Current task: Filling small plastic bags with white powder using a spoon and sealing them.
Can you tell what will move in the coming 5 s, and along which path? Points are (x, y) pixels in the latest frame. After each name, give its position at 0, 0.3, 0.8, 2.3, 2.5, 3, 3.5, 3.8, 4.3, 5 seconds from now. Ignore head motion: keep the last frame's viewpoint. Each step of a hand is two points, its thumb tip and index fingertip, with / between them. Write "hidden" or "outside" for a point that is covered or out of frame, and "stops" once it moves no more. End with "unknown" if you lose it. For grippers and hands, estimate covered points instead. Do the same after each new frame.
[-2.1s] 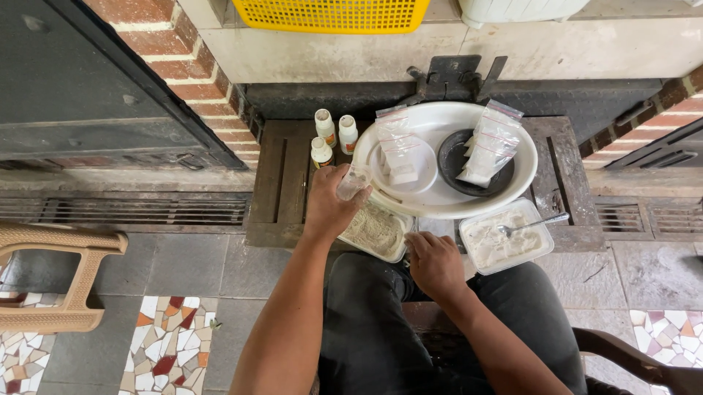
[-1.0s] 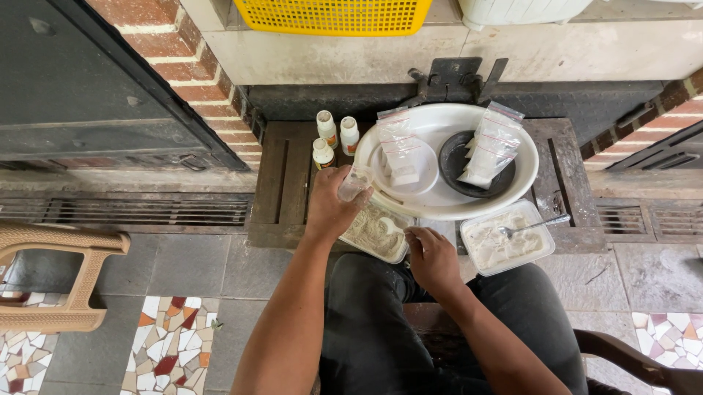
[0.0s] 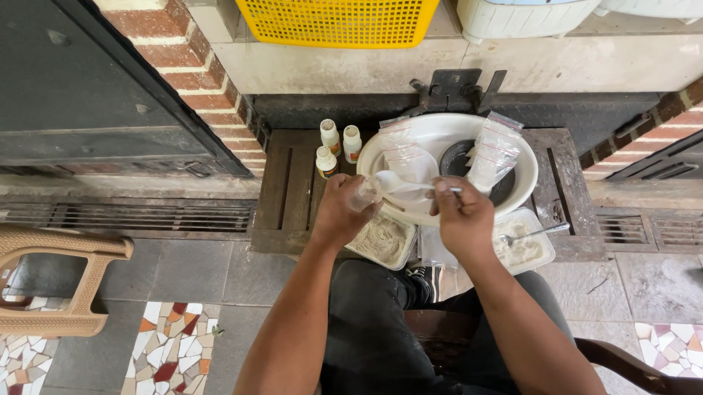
white plastic spoon: (415, 187) (395, 201) (394, 240) (427, 223) (426, 189) (415, 206) (396, 233) (401, 233) (401, 232) (418, 188)
left hand: (376, 207)/(363, 180) (375, 209)/(362, 181) (366, 202)/(351, 177) (370, 199)/(353, 175) (373, 205)/(361, 177) (373, 204)/(358, 178) (367, 197)/(350, 173) (367, 197)/(352, 173) (371, 200)/(356, 173) (381, 208)/(369, 180)
right hand: (443, 184)/(431, 182) (412, 207)/(405, 206) (411, 241)/(404, 235) (458, 222)/(448, 221) (465, 186)/(449, 186) (440, 219)/(433, 217) (414, 232)/(409, 229) (415, 236)/(409, 231) (417, 232)/(411, 228) (452, 183)/(440, 185)

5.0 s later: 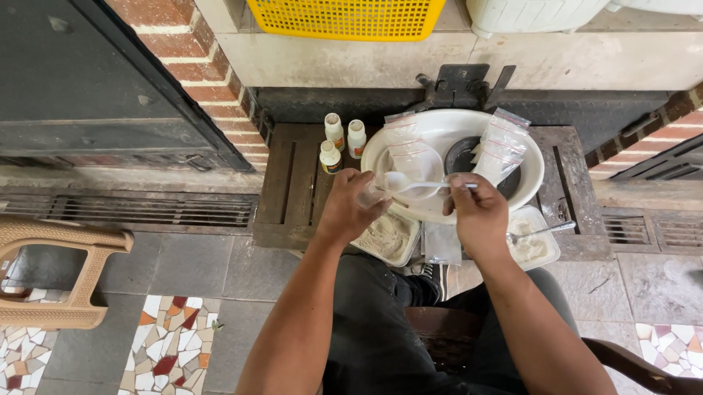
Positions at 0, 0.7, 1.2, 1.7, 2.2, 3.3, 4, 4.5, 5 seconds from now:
white plastic spoon: (424, 184) (413, 232) (381, 226) (384, 217) (397, 228) (406, 230) (413, 229) (427, 192) (428, 211)
right hand: (458, 179)/(446, 181) (434, 242)/(423, 237) (384, 227)/(381, 224) (387, 223)/(385, 221) (402, 237)/(398, 232) (413, 236)/(409, 231) (433, 229)/(426, 228) (459, 188)/(447, 190) (459, 225)/(449, 225)

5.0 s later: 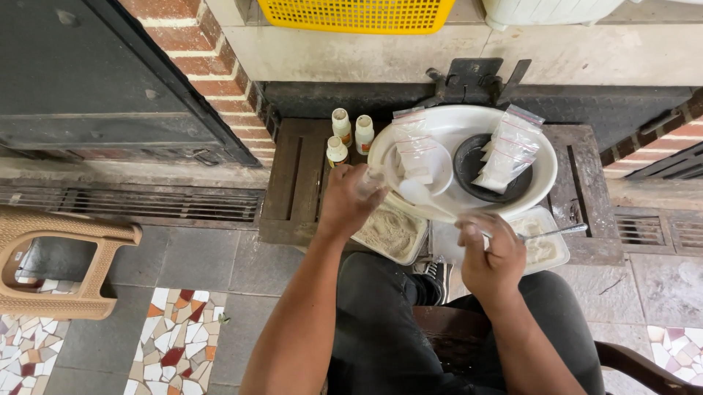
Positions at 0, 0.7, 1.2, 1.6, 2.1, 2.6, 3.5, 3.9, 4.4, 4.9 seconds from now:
white plastic spoon: (438, 207) (388, 226) (383, 231) (405, 224) (436, 188) (438, 211) (411, 231) (420, 230) (442, 188) (424, 199)
left hand: (383, 193)/(370, 169) (384, 191)/(369, 164) (385, 191)/(369, 163) (382, 191)/(366, 165) (393, 206)/(381, 175) (386, 195)/(372, 170) (386, 196)/(371, 168) (385, 195)/(371, 167) (392, 203)/(377, 173) (386, 200)/(372, 172)
right hand: (470, 223)/(459, 222) (392, 229)/(388, 226) (385, 230)/(381, 229) (428, 222)/(419, 224) (471, 186)/(460, 187) (468, 225)/(458, 226) (429, 234)/(424, 229) (448, 232)/(438, 229) (482, 187)/(469, 188) (450, 213)/(439, 213)

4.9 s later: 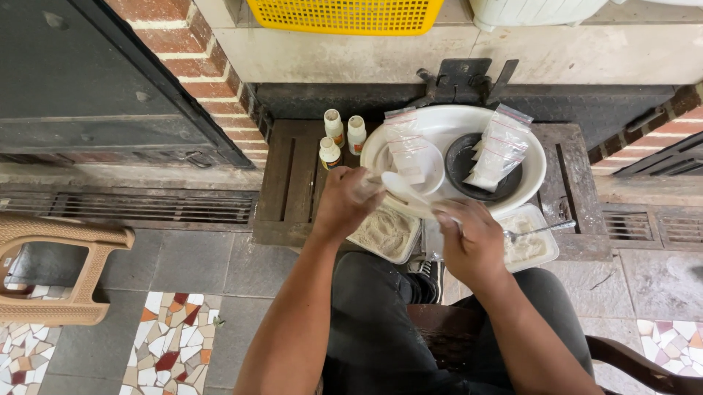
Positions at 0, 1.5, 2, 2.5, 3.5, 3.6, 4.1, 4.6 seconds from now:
white plastic spoon: (415, 197) (389, 217) (395, 223) (438, 218) (408, 234) (401, 235) (409, 229) (418, 226)
right hand: (441, 211)/(431, 211) (396, 225)/(393, 222) (403, 226)/(400, 222) (474, 222)/(463, 219) (427, 241)/(419, 236) (421, 238)/(413, 232) (424, 236)/(417, 232) (439, 231)/(432, 229)

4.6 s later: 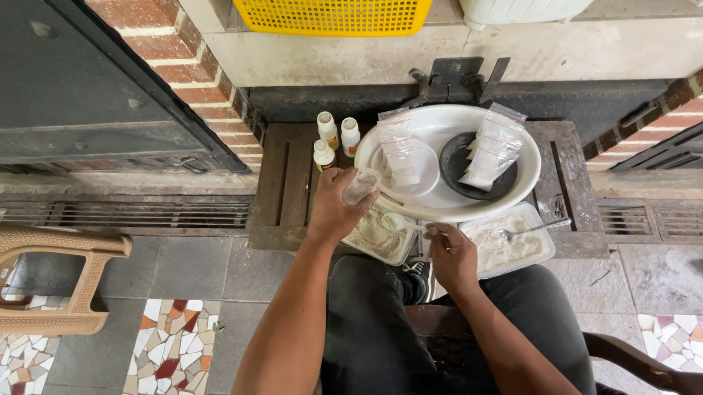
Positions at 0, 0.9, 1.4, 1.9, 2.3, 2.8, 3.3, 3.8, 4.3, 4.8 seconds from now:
small clear plastic bag: (360, 187) (367, 193) (358, 185) (359, 186) (369, 195) (373, 201) (375, 191) (373, 194) (365, 190) (354, 186)
white plastic spoon: (413, 226) (399, 199) (404, 249) (399, 248) (399, 248) (399, 248) (399, 248) (399, 248) (399, 248) (407, 245)
left hand: (372, 197)/(356, 170) (381, 205)/(367, 176) (370, 192)/(351, 167) (374, 194)/(359, 164) (381, 220)/(365, 180) (397, 221)/(361, 175) (385, 212)/(374, 179) (388, 213)/(382, 181) (380, 190)/(369, 173) (375, 180)/(360, 163)
right hand: (434, 231)/(427, 229) (416, 214)/(412, 212) (409, 257)/(414, 230) (370, 186)/(369, 184) (376, 176)/(375, 178) (386, 201)/(385, 204) (379, 197)/(378, 193) (382, 192)/(378, 187) (408, 216)/(414, 197) (416, 253)/(419, 241)

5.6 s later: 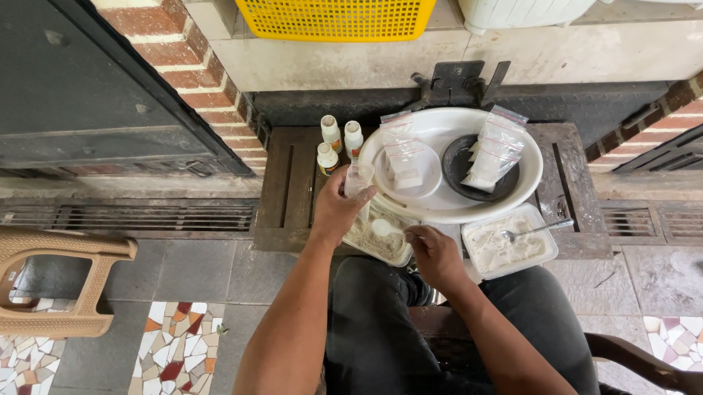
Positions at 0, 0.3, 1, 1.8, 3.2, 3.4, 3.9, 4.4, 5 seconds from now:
white plastic spoon: (397, 230) (407, 227) (409, 227) (409, 230) (443, 207) (427, 187) (421, 207) (397, 232) (400, 231)
left hand: (373, 186)/(352, 168) (376, 188)/(355, 169) (377, 187)/(356, 167) (381, 195)/(362, 172) (381, 197)/(363, 171) (384, 203)/(366, 174) (380, 194)/(365, 170) (378, 191)/(359, 166) (379, 193)/(358, 167)
right hand: (409, 232)/(406, 229) (416, 231)/(413, 226) (424, 229)/(418, 225) (424, 233)/(420, 229) (482, 206)/(466, 209) (460, 185)/(446, 186) (448, 217)/(438, 220) (415, 234)/(409, 230) (413, 233)/(406, 229)

